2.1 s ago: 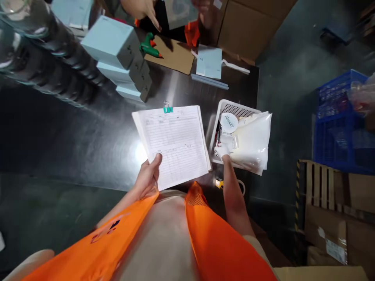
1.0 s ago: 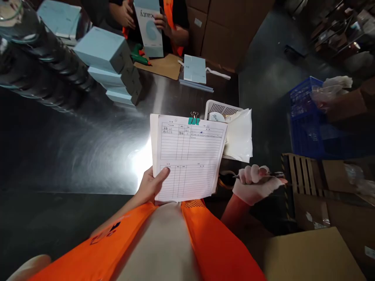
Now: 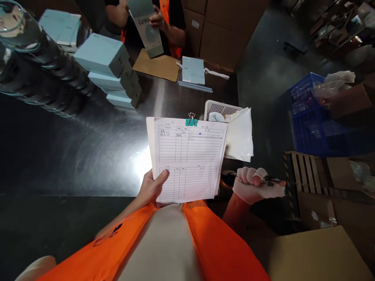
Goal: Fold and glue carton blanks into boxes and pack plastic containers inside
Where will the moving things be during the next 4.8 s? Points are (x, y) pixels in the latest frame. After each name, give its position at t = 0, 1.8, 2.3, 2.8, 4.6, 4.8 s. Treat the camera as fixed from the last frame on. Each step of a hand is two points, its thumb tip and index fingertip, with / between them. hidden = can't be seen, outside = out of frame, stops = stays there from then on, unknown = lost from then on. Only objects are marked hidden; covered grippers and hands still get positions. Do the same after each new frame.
clipped stack of paper forms: (187, 160) hidden hidden (178, 195) (173, 166) (173, 166)
black pen: (265, 179) hidden hidden (215, 251) (206, 177) (207, 176)

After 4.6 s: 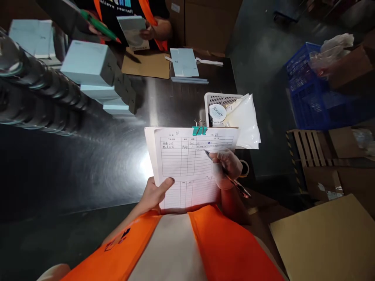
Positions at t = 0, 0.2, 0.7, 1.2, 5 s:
clipped stack of paper forms: (189, 168) (190, 168) (190, 169) (189, 167) (225, 131)
left hand: (173, 177)/(177, 169) (173, 177)/(177, 169) (173, 177)/(177, 169) (173, 176)/(176, 168) (216, 137)/(209, 134)
right hand: (212, 156)/(209, 160) (216, 157)/(211, 160) (217, 157)/(212, 162) (217, 156)/(213, 160) (290, 127)/(290, 130)

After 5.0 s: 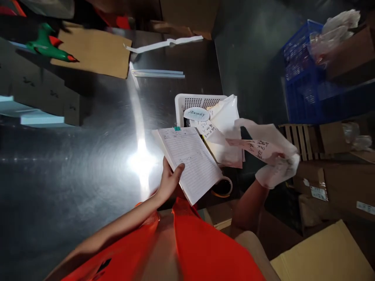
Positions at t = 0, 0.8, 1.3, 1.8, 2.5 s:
clipped stack of paper forms: (189, 162) (189, 128) (184, 144) (183, 138) (183, 138)
paper strip with handwriting: (260, 147) (264, 161) (247, 152) (223, 162) (216, 166)
left hand: (183, 163)/(176, 154) (184, 132)/(178, 112) (178, 147)/(162, 128) (222, 167)/(224, 155) (215, 161)/(211, 154)
right hand: (280, 155)/(279, 157) (283, 170)/(278, 177) (264, 159)/(260, 163) unknown

